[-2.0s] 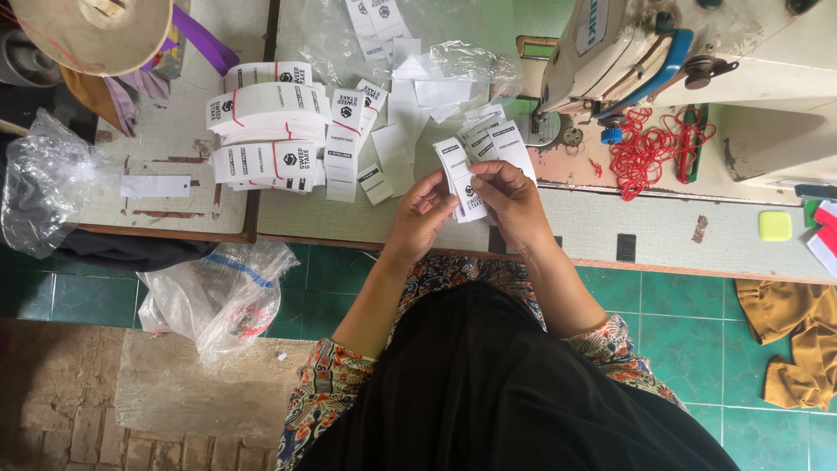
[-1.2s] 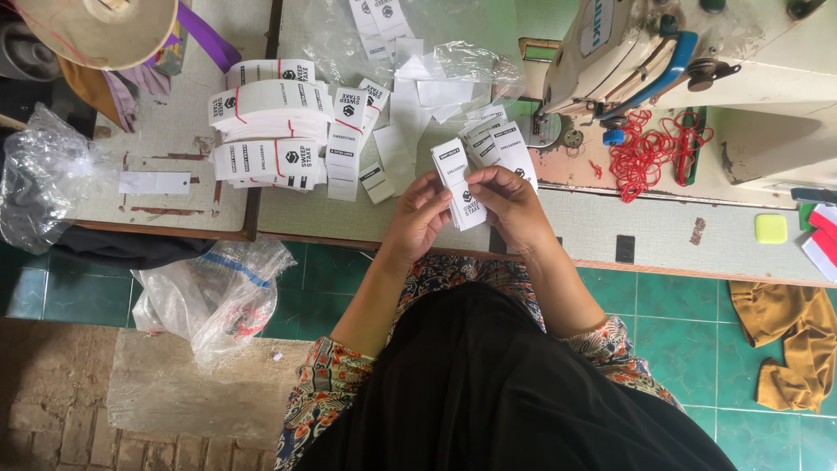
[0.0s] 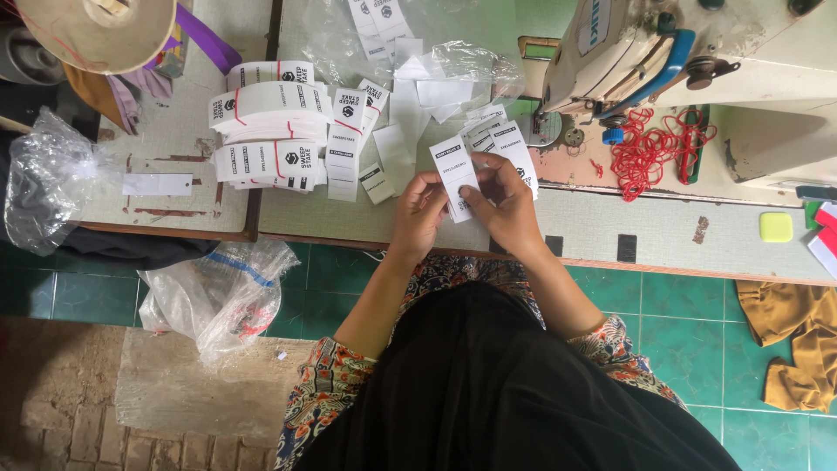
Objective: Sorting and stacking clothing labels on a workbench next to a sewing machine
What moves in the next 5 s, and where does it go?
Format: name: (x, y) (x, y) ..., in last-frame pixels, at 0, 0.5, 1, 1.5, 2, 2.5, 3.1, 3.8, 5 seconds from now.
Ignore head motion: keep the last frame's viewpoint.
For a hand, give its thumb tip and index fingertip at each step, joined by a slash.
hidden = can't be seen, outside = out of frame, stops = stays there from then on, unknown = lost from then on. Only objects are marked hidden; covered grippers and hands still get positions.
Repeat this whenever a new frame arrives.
white printed clothing label: hidden (458, 180) (518, 162) (515, 155) (515, 155) (515, 155) hidden hidden hidden
left hand: (447, 189)/(448, 181) (449, 191)/(458, 188) (449, 193)/(442, 164) (454, 196)/(440, 154) (454, 191)/(444, 185) (441, 191)/(450, 187) (452, 193)/(433, 155) (444, 189)/(440, 163) (445, 190)/(442, 164)
right hand: (465, 192)/(474, 159) (468, 190)/(468, 181) (517, 154)/(525, 153) (470, 183)/(476, 156) (466, 188)/(475, 158) (469, 190)/(469, 181) (488, 176)/(490, 162) (470, 190)/(464, 186) (468, 191)/(465, 186)

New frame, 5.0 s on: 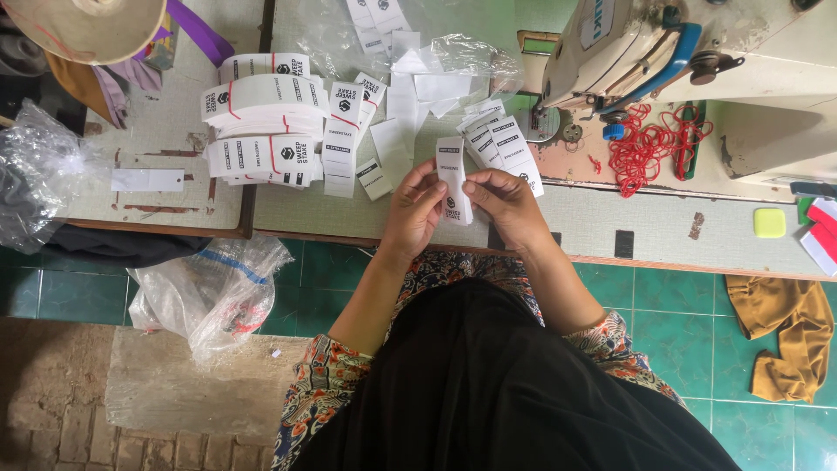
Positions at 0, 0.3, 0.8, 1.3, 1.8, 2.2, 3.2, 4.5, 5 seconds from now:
white printed clothing label: hidden hidden hidden (461, 174) (516, 158) (513, 153) (510, 148) (510, 148) hidden
right hand: (468, 187)/(465, 182) (462, 189)/(460, 183) (464, 187)/(466, 182) (467, 182)/(470, 187) (526, 140)/(526, 157) (520, 148)/(528, 157) (472, 180)/(476, 157) (459, 192)/(475, 178) (489, 174)/(496, 170)

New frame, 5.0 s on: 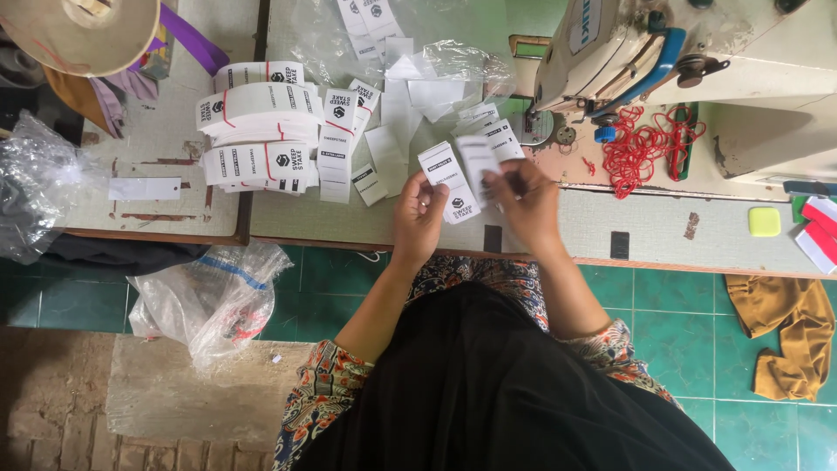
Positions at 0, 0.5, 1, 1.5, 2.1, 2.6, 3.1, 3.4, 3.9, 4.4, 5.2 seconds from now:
white printed clothing label: (479, 170) (449, 171) hidden hidden hidden hidden hidden hidden hidden hidden hidden
right hand: (482, 178)/(490, 173) (457, 186)/(459, 174) (461, 182)/(464, 170) (460, 183)/(462, 161) (454, 182)/(452, 162) (456, 180)/(455, 161) (456, 186)/(456, 165) (443, 194)/(451, 164) (445, 197)/(451, 168) (448, 192)/(444, 173) (458, 187)/(460, 165)

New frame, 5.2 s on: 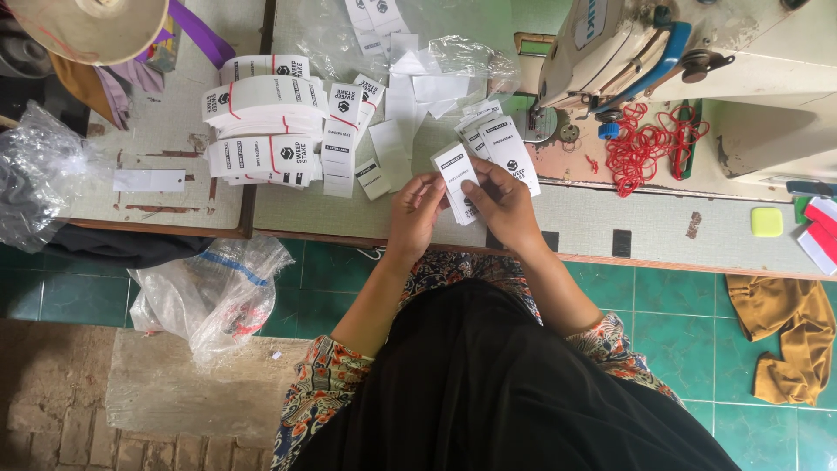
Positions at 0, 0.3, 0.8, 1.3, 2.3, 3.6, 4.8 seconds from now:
white printed clothing label: hidden hidden (461, 189) (462, 193) (524, 160) stops
left hand: (443, 182)/(449, 178) (442, 182)/(448, 178) (443, 181)/(449, 184) (441, 184)/(449, 186) (441, 184)/(447, 188) (447, 189)/(449, 179) (452, 194)/(455, 195)
right hand: (462, 184)/(463, 162) (462, 186)/(463, 163) (464, 194)/(473, 154) (465, 196)/(476, 154) (532, 159)/(533, 144) (467, 185)/(463, 179) (461, 209)/(459, 157)

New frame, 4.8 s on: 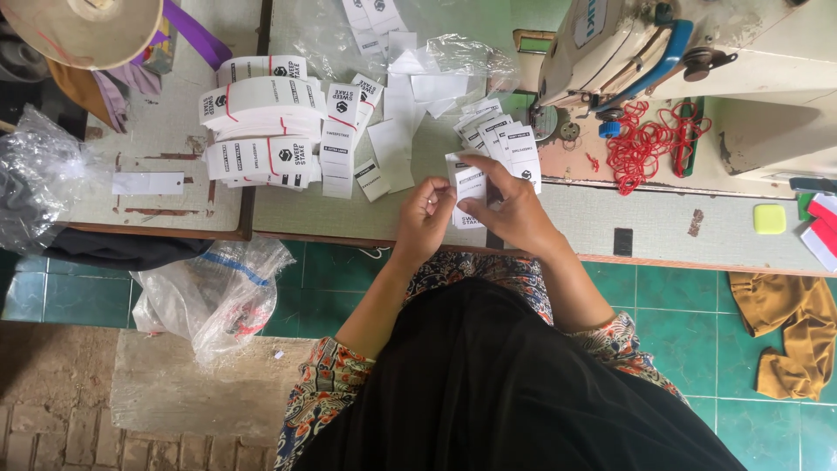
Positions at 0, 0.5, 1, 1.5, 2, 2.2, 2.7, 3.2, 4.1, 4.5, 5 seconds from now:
white printed clothing label: (469, 192) (529, 159) (529, 158) (529, 158) (529, 158) (529, 158) hidden hidden hidden hidden hidden
white printed clothing label: hidden hidden hidden hidden hidden hidden (494, 165) (458, 177) hidden hidden hidden
right hand: (462, 207)/(459, 155) (534, 159)/(538, 141) (474, 185)/(480, 166) (481, 187)/(472, 186) (478, 190)/(476, 182) (489, 184)/(473, 183) (505, 162)/(503, 174) (468, 186)/(467, 172) (456, 182)/(458, 166) (456, 181)/(458, 163) (458, 186)/(458, 179)

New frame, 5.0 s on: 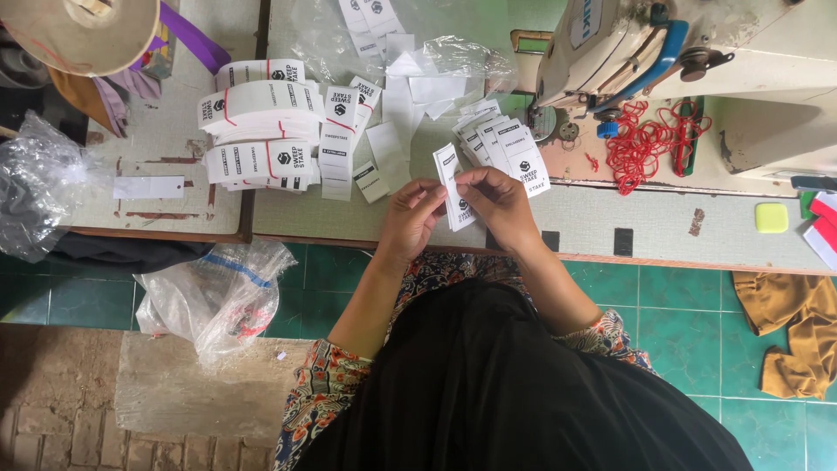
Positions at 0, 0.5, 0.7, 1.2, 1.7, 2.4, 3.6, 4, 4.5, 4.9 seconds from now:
white printed clothing label: hidden hidden hidden hidden hidden hidden hidden (501, 179) (461, 190) (460, 181)
left hand: (449, 187)/(447, 187) (446, 188)/(448, 186) (448, 190)/(436, 172) (449, 192)/(443, 176) (456, 192)/(437, 162) (452, 189)/(449, 190) (452, 196)/(457, 182) (448, 193)/(451, 181) (450, 192)/(431, 157) (450, 188)/(452, 186)
right hand: (458, 189)/(457, 182) (461, 191)/(462, 181) (462, 196)/(464, 183) (470, 189)/(465, 189) (482, 174)/(485, 159) (464, 187)/(471, 156) (463, 196)/(482, 145) (505, 169)/(502, 172) (471, 188)/(477, 168) (460, 190)/(460, 170)

